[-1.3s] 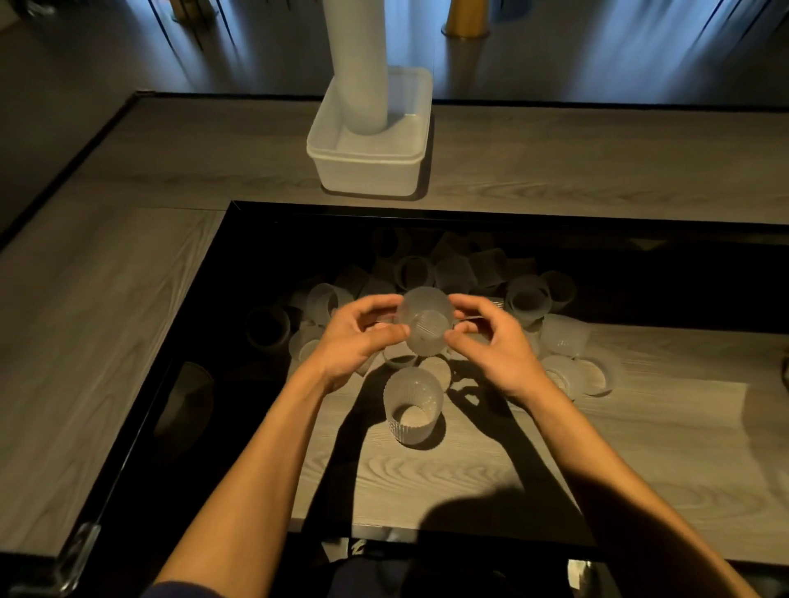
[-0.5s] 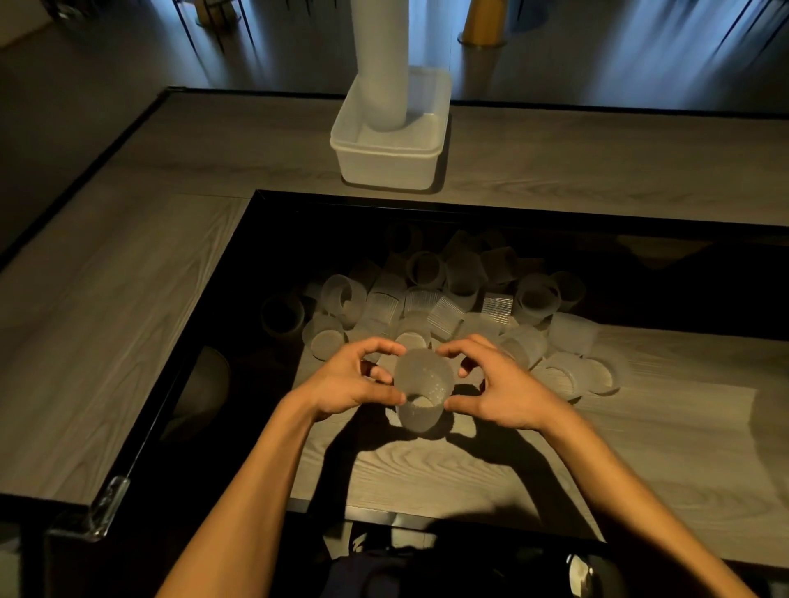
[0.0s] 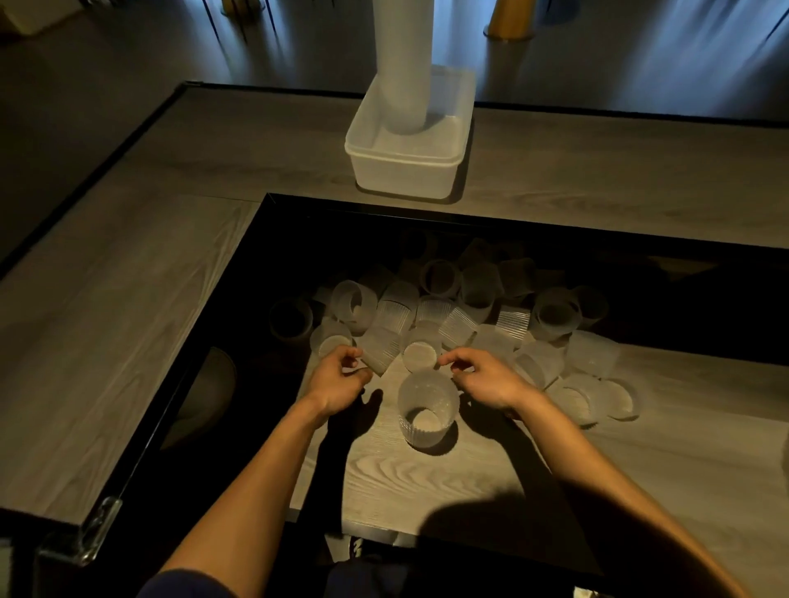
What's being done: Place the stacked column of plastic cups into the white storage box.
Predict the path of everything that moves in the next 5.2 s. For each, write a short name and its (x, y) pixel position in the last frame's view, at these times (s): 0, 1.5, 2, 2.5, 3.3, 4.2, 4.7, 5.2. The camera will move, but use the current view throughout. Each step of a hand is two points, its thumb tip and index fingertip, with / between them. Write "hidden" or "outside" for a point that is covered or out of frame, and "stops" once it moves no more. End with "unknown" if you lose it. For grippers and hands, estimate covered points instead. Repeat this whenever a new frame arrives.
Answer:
frosted ribbed plastic cup: (422, 350) (434, 330) (431, 391) hidden hidden hidden hidden hidden
frosted ribbed plastic cup: (377, 349) (377, 349) (377, 349) (377, 350) (379, 333) (430, 399) (431, 403) hidden
left hand: (371, 368)/(365, 350) (399, 338)/(401, 310) (362, 374)/(356, 341) (368, 375)/(380, 326) (378, 340)/(354, 310) (412, 417)/(422, 355) (431, 453)/(434, 367) (434, 432)/(437, 367)
right hand: (454, 376)/(436, 358) (444, 348)/(449, 299) (443, 417)/(442, 359) (442, 423)/(437, 366) (434, 438)/(438, 375) (434, 435)/(441, 373) (436, 437)/(441, 374) (552, 396)/(600, 394)

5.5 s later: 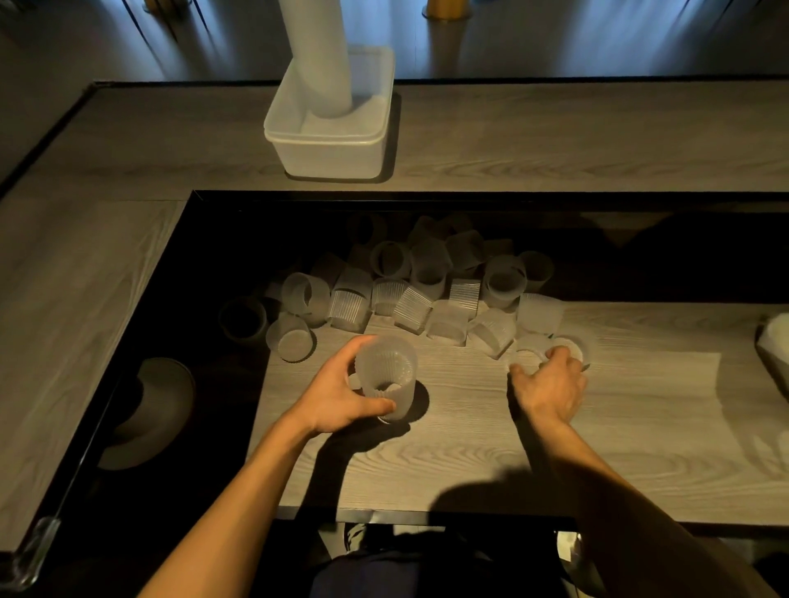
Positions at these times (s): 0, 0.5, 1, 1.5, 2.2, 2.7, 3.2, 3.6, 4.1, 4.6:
column of frosted plastic cups: (387, 377) (389, 376) (386, 384) (400, 362) (402, 357) (399, 369) (401, 371) (403, 365) (402, 355) (397, 349)
frosted ribbed plastic cup: (530, 354) (456, 327) (384, 356) hidden hidden hidden hidden hidden hidden hidden
frosted ribbed plastic cup: (491, 332) (491, 332) (491, 332) (493, 334) (485, 343) (399, 333) (405, 335) (406, 342) hidden hidden
left hand: (391, 407)/(386, 343) (395, 404)/(391, 339) (395, 403)/(387, 338) (405, 392)/(396, 328) (406, 389)/(399, 328) (409, 391)/(400, 340) (411, 390)/(401, 334) (409, 390)/(401, 332) (410, 387)/(399, 326) (402, 380)/(392, 325)
right hand: (514, 366)/(549, 357) (442, 341)/(482, 300) (381, 389)/(387, 314) (478, 354)/(484, 323) (478, 356)/(500, 324) (402, 364)/(399, 300) (409, 360)/(415, 310) (397, 377)/(405, 286) (413, 385)/(431, 289) (465, 364)/(442, 307)

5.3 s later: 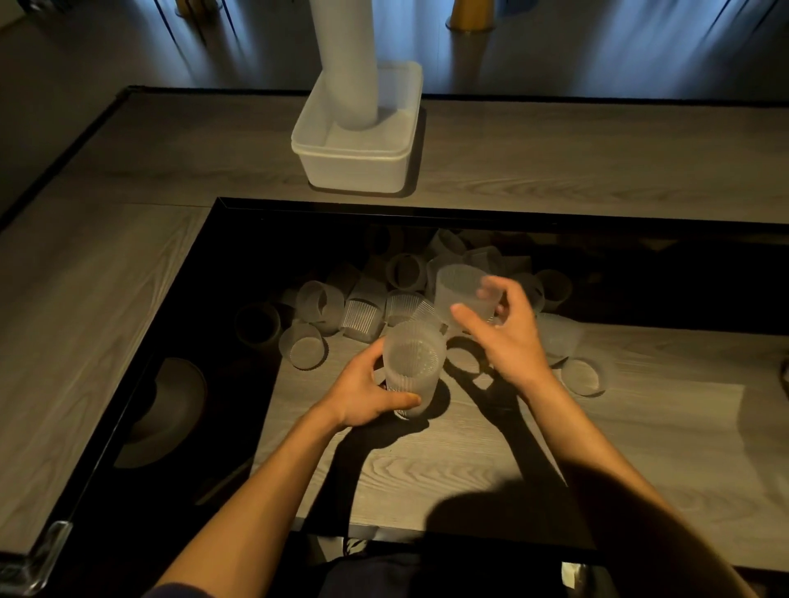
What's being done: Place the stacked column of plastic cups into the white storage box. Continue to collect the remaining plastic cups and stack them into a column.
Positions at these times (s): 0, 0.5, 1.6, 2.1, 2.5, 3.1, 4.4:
column of frosted plastic cups: (413, 367) (410, 374) (414, 370) (412, 317) (415, 139) outside (387, 80)
frosted ribbed plastic cup: (467, 295) (422, 343) (414, 350) hidden hidden hidden hidden
left hand: (418, 400)/(411, 340) (418, 399)/(411, 342) (417, 401)/(411, 340) (418, 341)/(413, 274) (407, 138)/(391, 77) outside (357, 162)/(359, 158)
right hand: (454, 311)/(480, 278) (418, 367)/(423, 311) (399, 398)/(406, 301) (405, 334)/(432, 243) (392, 212)/(431, 113) (360, 8)/outside (358, 183)/(367, 170)

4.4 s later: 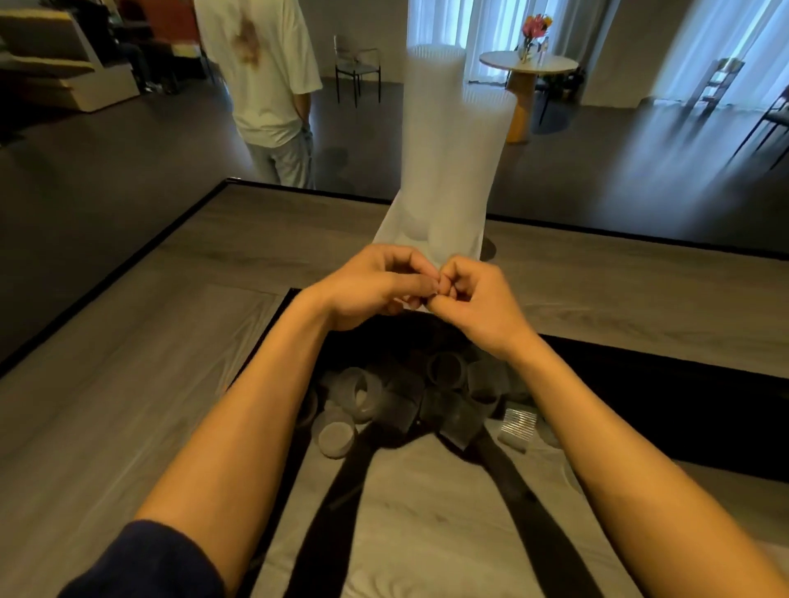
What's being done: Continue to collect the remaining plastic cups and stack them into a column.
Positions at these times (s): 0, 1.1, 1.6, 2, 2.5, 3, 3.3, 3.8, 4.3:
frosted ribbed plastic cup: (334, 433) (335, 435) (364, 474) (379, 480) (379, 479) (385, 485) (395, 497) (387, 492) (381, 493)
frosted ribbed plastic cup: (357, 393) (346, 391) (373, 456) (379, 476) hidden hidden hidden hidden hidden
frosted ribbed plastic cup: (294, 407) (294, 407) (294, 407) (294, 407) (295, 403) (346, 436) (384, 486) (381, 481) (380, 488)
left hand: (434, 290)/(437, 287) (346, 453)/(316, 439) (375, 489)/(357, 464) (363, 503)/(358, 463) (314, 420)/(267, 392) (360, 440)/(329, 409) (392, 510)/(375, 463) (393, 502)/(374, 453) (391, 507)/(365, 474)
right hand: (429, 304)/(443, 297) (352, 405)/(361, 362) (368, 470)/(384, 425) (375, 497)/(391, 448) (374, 498)/(392, 446) (378, 506)/(400, 454) (380, 524)/(404, 469) (385, 520)/(395, 452) (383, 521)/(393, 462)

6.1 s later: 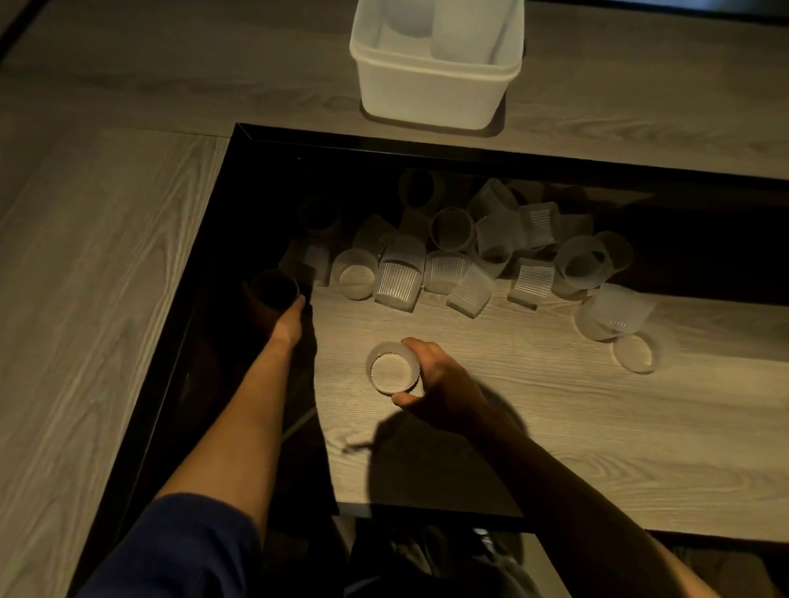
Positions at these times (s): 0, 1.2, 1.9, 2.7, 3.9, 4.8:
frosted ribbed plastic cup: (393, 369) (424, 371) (424, 369) (426, 366) (434, 371) (495, 366)
frosted ribbed plastic cup: (274, 291) (425, 361) (425, 365) hidden hidden hidden
frosted ribbed plastic cup: (471, 291) (471, 291) (471, 291) (468, 303) (434, 358) hidden
left hand: (303, 296)/(242, 293) (439, 375)/(417, 339) (439, 383)/(405, 330) (442, 398)/(404, 330) (454, 398)/(425, 339) (505, 398)/(484, 339)
right hand: (394, 397)/(403, 342) (418, 390)/(430, 347) (423, 400)/(428, 347) (462, 311)/(478, 297) (439, 384)/(453, 331) (620, 316)/(665, 314)

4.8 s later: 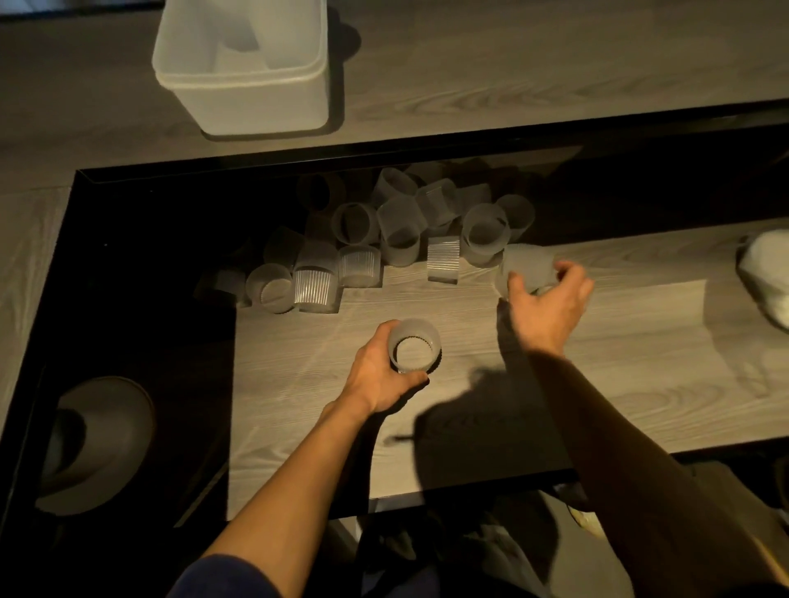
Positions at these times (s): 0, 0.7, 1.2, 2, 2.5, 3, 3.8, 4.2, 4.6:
frosted ribbed plastic cup: (414, 346) (434, 349) (434, 358) (443, 349) (443, 348) (441, 353) (447, 347) (447, 337) (441, 332)
frosted ribbed plastic cup: (530, 268) (509, 274) (440, 346) hidden hidden hidden hidden hidden hidden
frosted ribbed plastic cup: (559, 301) (559, 301) (559, 301) (559, 301) (565, 302) (445, 338) (445, 343) hidden hidden
left hand: (427, 375)/(400, 323) (445, 378)/(422, 326) (447, 381)/(428, 333) (453, 379)/(433, 329) (454, 378)/(432, 327) (454, 381)/(435, 334) (459, 377)/(439, 328) (454, 368)/(436, 318) (452, 361)/(430, 314)
right hand: (515, 273)/(556, 262) (496, 285)/(537, 253) (443, 369)/(450, 322) (532, 319)/(561, 299) (556, 296)/(599, 287) (444, 360)/(458, 310) (445, 379)/(458, 304) (502, 299)/(551, 265) (502, 278)/(539, 260)

